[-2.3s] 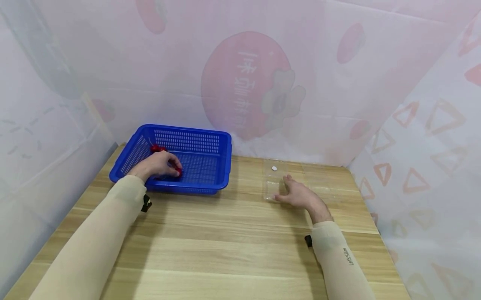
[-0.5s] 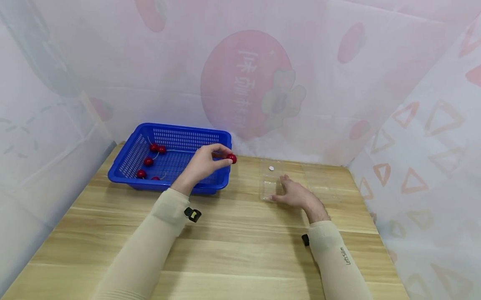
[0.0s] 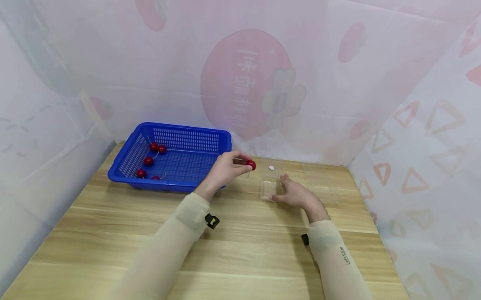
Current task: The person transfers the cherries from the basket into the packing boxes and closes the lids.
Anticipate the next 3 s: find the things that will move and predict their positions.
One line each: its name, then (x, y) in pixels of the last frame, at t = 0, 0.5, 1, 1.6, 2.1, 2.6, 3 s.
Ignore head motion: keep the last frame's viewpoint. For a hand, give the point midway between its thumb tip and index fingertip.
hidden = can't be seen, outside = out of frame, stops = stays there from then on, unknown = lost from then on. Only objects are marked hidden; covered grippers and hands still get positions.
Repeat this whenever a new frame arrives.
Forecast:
red cherry: (251, 165) (265, 173) (269, 181) (268, 185) (272, 182) stops
left hand: (246, 164) (261, 172) (264, 180) (264, 184) (261, 170) (245, 156) unknown

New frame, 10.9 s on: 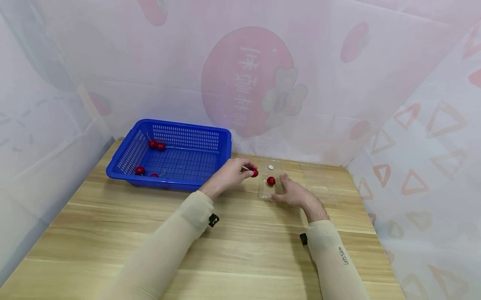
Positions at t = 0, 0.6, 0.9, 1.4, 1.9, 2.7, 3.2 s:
red cherry: (254, 172) (263, 183) (266, 186) (267, 190) stops
left hand: (249, 171) (259, 182) (260, 185) (262, 188) (259, 182) (238, 161) (217, 156)

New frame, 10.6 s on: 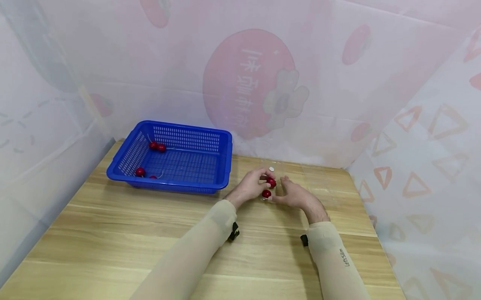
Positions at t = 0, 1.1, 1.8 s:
red cherry: (270, 182) (276, 193) (276, 193)
left hand: (266, 181) (263, 170) (241, 156)

